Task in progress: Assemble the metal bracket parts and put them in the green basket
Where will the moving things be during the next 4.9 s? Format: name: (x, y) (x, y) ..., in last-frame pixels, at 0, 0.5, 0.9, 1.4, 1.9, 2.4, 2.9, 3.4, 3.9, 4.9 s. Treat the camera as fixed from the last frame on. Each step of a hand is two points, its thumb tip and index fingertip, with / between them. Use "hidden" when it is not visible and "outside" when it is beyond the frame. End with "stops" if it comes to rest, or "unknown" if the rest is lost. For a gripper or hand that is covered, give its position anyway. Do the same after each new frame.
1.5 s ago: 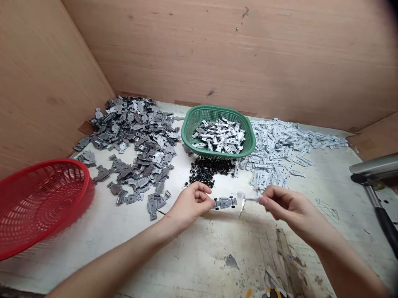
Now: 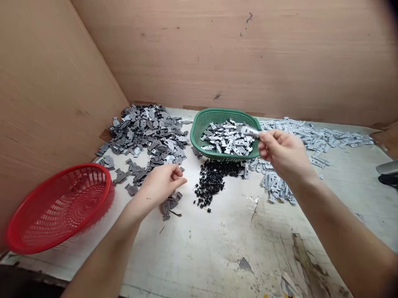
dark gray metal base plate: (167, 208) (194, 213) (223, 219) (224, 220) (232, 215) (238, 211) (237, 210) (236, 210) (231, 220) (229, 213)
small black wheel axle: hidden hidden hidden (250, 197) (252, 197) (246, 196) (230, 210) (229, 211) (221, 218) (220, 212)
left hand: (189, 182)/(184, 180) (199, 211)/(198, 210) (220, 207)/(223, 205) (230, 250)/(227, 217) (235, 219)/(241, 216) (232, 207)/(227, 210) (233, 211)/(222, 201) (232, 212)/(222, 200) (214, 218)/(215, 205) (215, 212)/(217, 200)
right hand: (260, 135)/(260, 144) (239, 190)/(240, 195) (216, 213)/(211, 210) (256, 198)/(255, 199) (258, 211)/(251, 206) (250, 205)/(246, 202) (241, 215)/(237, 216) (240, 217)/(236, 217) (224, 187)/(222, 187) (247, 218)/(244, 221)

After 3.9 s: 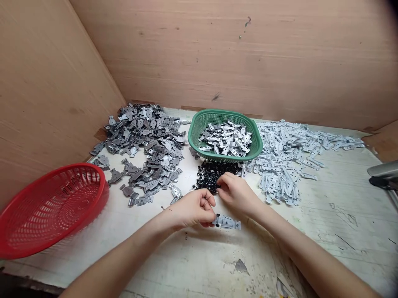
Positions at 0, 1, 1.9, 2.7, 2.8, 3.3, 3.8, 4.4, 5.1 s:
dark gray metal base plate: (228, 222) (226, 215) (226, 213) (228, 216) (227, 216) (227, 216) (227, 218) (230, 217) (230, 221)
small black wheel axle: hidden (235, 214) (234, 214) (236, 216) (236, 216) (236, 218) (236, 219) (238, 217) (241, 223)
light gray metal cover plate: hidden hidden hidden (245, 207) (244, 206) (237, 217) (231, 218) (232, 216) (231, 220)
left hand: (211, 220)/(212, 206) (212, 214)/(214, 202) (212, 213)/(213, 200) (213, 216)/(214, 202) (213, 216)/(214, 202) (214, 217)/(215, 203) (214, 216)/(215, 203) (218, 216)/(216, 202) (220, 218)/(218, 203)
right hand: (221, 189)/(219, 188) (243, 220)/(240, 222) (251, 174)/(248, 176) (259, 206)/(248, 203) (257, 206)/(247, 203) (253, 218)/(245, 217) (240, 214)/(236, 217) (244, 215)/(243, 212) (241, 224)/(250, 229)

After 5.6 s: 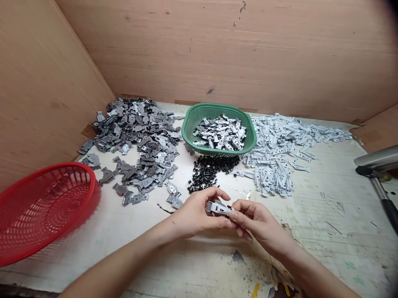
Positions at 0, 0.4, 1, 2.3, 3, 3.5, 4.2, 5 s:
dark gray metal base plate: (175, 201) (175, 201) (175, 201) (169, 209) (231, 220) (229, 209) (228, 201) (230, 218)
small black wheel axle: hidden hidden hidden hidden (241, 187) (227, 204) (223, 203) (220, 216)
left hand: (234, 225)/(229, 203) (232, 225)/(231, 209) (234, 225)/(235, 212) (173, 197)/(179, 196) (222, 222)/(225, 207) (232, 211)/(223, 214) (226, 201)/(220, 209) (221, 215)/(215, 219)
right hand: (230, 213)/(235, 223) (232, 215)/(236, 223) (234, 213)/(239, 220) (239, 179)/(237, 182) (245, 191)/(241, 192) (237, 210)/(235, 212) (239, 201)/(233, 199) (234, 189)/(232, 194)

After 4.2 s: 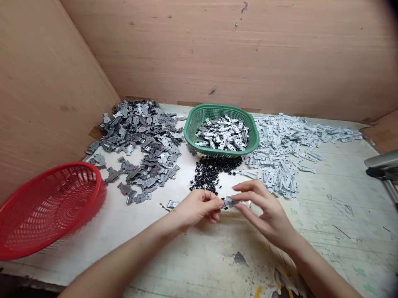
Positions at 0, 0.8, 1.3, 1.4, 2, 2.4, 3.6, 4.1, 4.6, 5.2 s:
dark gray metal base plate: (229, 202) (231, 218) (224, 204) (219, 192) (220, 195) (220, 196) (224, 203) stops
small black wheel axle: (224, 204) (221, 216) (215, 204) (210, 193) (211, 197) (211, 197) (215, 204) stops
small black wheel axle: hidden hidden (232, 213) (232, 213) (227, 207) (232, 206) stops
light gray metal cover plate: hidden hidden hidden hidden hidden hidden hidden (249, 175) (253, 199) (237, 202)
left hand: (228, 202)/(221, 210) (223, 216)/(216, 220) (217, 203)/(210, 207) (211, 193)/(206, 199) (213, 195)/(207, 200) (214, 196)/(207, 200) (217, 203)/(212, 207) (217, 202)/(210, 206) stops
right hand: (241, 202)/(234, 200) (236, 190)/(234, 195) (246, 209)/(245, 213) (243, 216)/(240, 219) (237, 213)/(228, 212) (240, 214)/(230, 216) (241, 209)/(238, 209) (253, 175)/(249, 175) (255, 199)/(253, 201) (253, 205)/(253, 210)

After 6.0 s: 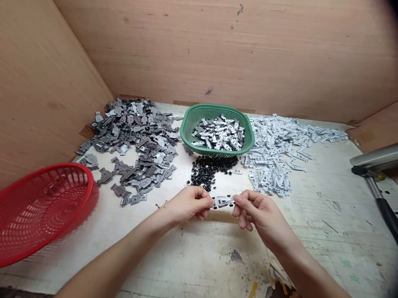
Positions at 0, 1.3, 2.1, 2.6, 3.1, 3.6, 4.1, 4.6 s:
dark gray metal base plate: (223, 203) (224, 208) (224, 207) (222, 206) (221, 211) (222, 213) (233, 155) hidden
small black wheel axle: (230, 200) (233, 208) hidden hidden hidden hidden hidden hidden
light gray metal cover plate: (225, 201) (225, 206) (226, 206) (225, 205) (223, 210) (223, 212) (235, 154) hidden
left hand: (219, 200)/(210, 206) (218, 206)/(210, 209) (225, 203)/(222, 209) (226, 203)/(223, 208) (229, 213)/(228, 214) (231, 214)/(231, 218) (181, 160)/(179, 159) (176, 196)/(174, 194)
right hand: (235, 197)/(238, 210) (235, 207)/(237, 215) (230, 214)/(233, 215) (229, 210)/(232, 217) (232, 213)/(245, 221) (236, 213)/(247, 223) (245, 164)/(251, 175) (241, 134)/(249, 149)

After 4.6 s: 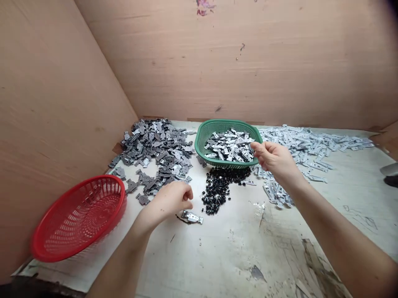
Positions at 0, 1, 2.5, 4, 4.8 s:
dark gray metal base plate: (192, 218) (250, 236) (244, 206) (247, 227) (241, 216)
small black wheel axle: hidden (252, 188) (242, 210) (236, 226) (233, 216)
left hand: (195, 204)/(193, 202) (237, 231)/(234, 229) (240, 214)/(237, 218) (230, 228)/(233, 230) (232, 218)/(231, 219)
right hand: (253, 147)/(261, 160) (257, 190)/(256, 191) (249, 215)/(247, 217) (237, 201)/(233, 203) (256, 220)/(252, 223)

